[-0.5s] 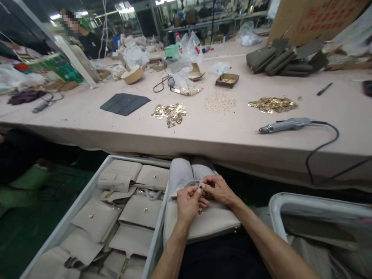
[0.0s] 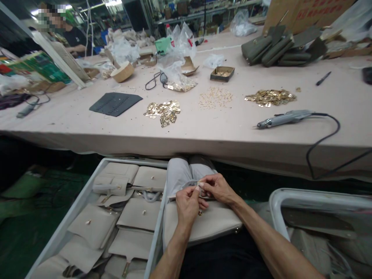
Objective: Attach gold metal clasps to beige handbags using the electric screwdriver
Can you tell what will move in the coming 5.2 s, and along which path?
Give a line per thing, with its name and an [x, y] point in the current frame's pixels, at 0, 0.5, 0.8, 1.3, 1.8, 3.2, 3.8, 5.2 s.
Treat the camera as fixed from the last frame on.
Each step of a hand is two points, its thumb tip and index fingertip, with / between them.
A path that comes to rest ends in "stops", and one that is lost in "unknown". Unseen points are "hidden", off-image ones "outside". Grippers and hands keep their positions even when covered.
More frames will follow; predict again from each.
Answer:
beige handbag: [201, 218] [204, 221] [206, 222] [205, 223] [206, 223] hidden [205, 224] [205, 227]
gold metal clasp: [200, 186] [202, 189] [203, 190] [202, 190] [202, 191] hidden [201, 193] [201, 194]
right hand: [200, 184]/[198, 188] [202, 188]/[199, 191] [204, 189]/[201, 192] stops

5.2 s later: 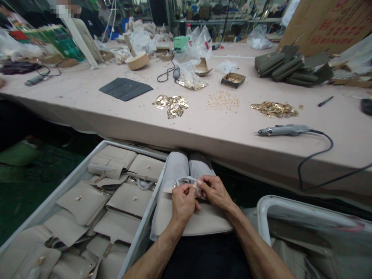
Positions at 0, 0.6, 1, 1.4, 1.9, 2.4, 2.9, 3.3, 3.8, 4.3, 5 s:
left hand: [197, 184]/[199, 192] [199, 185]/[201, 194] [199, 185]/[202, 193] [198, 186]/[201, 195] [198, 187]/[202, 194] [197, 188]/[201, 196] [203, 190]/[204, 188] [203, 185]/[202, 187] [202, 185]/[201, 185] [200, 188]/[201, 187] [199, 187]/[200, 186]

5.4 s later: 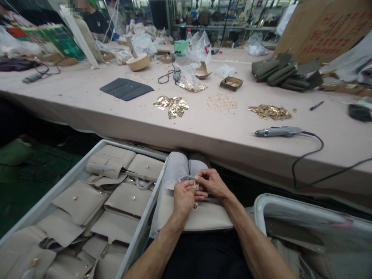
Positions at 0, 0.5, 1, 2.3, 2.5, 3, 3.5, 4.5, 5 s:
beige handbag: [196, 211] [193, 205] [187, 184] [201, 178] [194, 180] [192, 179] [193, 178] [190, 178] [187, 180]
gold metal clasp: [196, 186] [194, 182] [185, 172] [188, 165] [191, 163] [190, 164] [191, 163] [193, 161] hidden
gold slotted clasp plate: hidden hidden hidden hidden hidden hidden [169, 108] [199, 154] [191, 159]
left hand: [201, 183]/[200, 184] [197, 180]/[199, 180] [186, 169]/[188, 173] [193, 166]/[190, 167] [193, 162]/[191, 166] [191, 162]/[190, 166] [193, 159]/[191, 164] [194, 160]/[196, 162] [193, 164]/[196, 164]
right hand: [194, 177]/[197, 183] [192, 173]/[196, 178] [181, 164]/[186, 169] [258, 121]/[256, 129] [226, 117]/[227, 119] [173, 113]/[171, 111] [174, 113]/[172, 111] [198, 152]/[198, 155] [190, 157]/[191, 159]

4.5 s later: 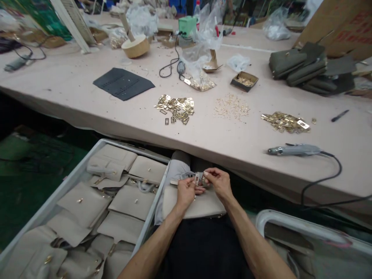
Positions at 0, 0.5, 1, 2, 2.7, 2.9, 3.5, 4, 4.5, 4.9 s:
gold slotted clasp plate: [205, 174] [195, 178] [195, 179] [195, 181] [196, 183] [195, 182] [195, 184] [195, 184] [194, 182] [199, 179]
left hand: [199, 179]/[200, 179] [197, 183]/[200, 182] [197, 183]/[200, 181] [197, 184]/[200, 182] [197, 185]/[200, 186] [197, 185]/[199, 185] [197, 185]/[199, 186] [197, 185]/[198, 186] [200, 182]/[198, 185] [201, 181]/[200, 184]
right hand: [204, 174]/[204, 173] [195, 177]/[196, 177] [195, 176]/[196, 176] [198, 178]/[197, 178] [197, 179]/[196, 178] [197, 180]/[196, 178] [198, 185]/[193, 181] [198, 184]/[193, 181] [198, 179]/[195, 177] [200, 179]/[196, 175]

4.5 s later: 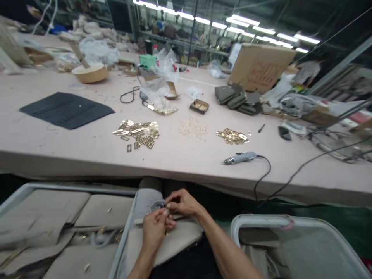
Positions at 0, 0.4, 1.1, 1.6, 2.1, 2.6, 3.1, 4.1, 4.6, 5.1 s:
beige handbag: [167, 239] [172, 233] [168, 235] [169, 233] [170, 235] stops
gold slotted clasp plate: [166, 210] [171, 204] [170, 208] [170, 206] [169, 210] [169, 210] [170, 210] [172, 207] stops
left hand: [172, 208]/[172, 212] [173, 207]/[174, 210] [173, 210]/[174, 204] [173, 207]/[174, 207] [171, 211]/[173, 207] [172, 213]/[172, 209] [172, 210]/[172, 207] [172, 214]/[174, 209] stops
right hand: [170, 205]/[167, 204] [171, 205]/[168, 201] [168, 202]/[167, 203] [172, 206]/[167, 203] [172, 207]/[167, 204] [172, 209]/[167, 206] [173, 210]/[169, 207] [175, 210]/[170, 207] [179, 207]/[175, 211] [177, 209]/[173, 211]

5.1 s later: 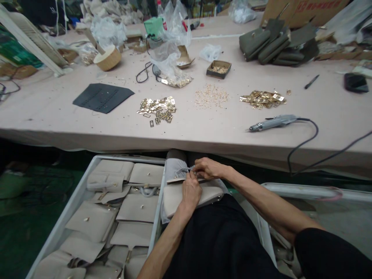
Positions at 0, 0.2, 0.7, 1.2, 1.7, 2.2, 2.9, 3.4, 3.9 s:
gold slotted clasp plate: [194, 172] [193, 172] [192, 176] [192, 177] [192, 176] [193, 175] [189, 179] stops
right hand: [198, 173]/[194, 175] [196, 171]/[193, 173] [195, 173]/[191, 175] [194, 172]/[190, 175] [193, 172]/[190, 173] [194, 172]/[191, 172] [190, 181]/[189, 179] [191, 180]/[189, 180] [192, 178]/[188, 177]

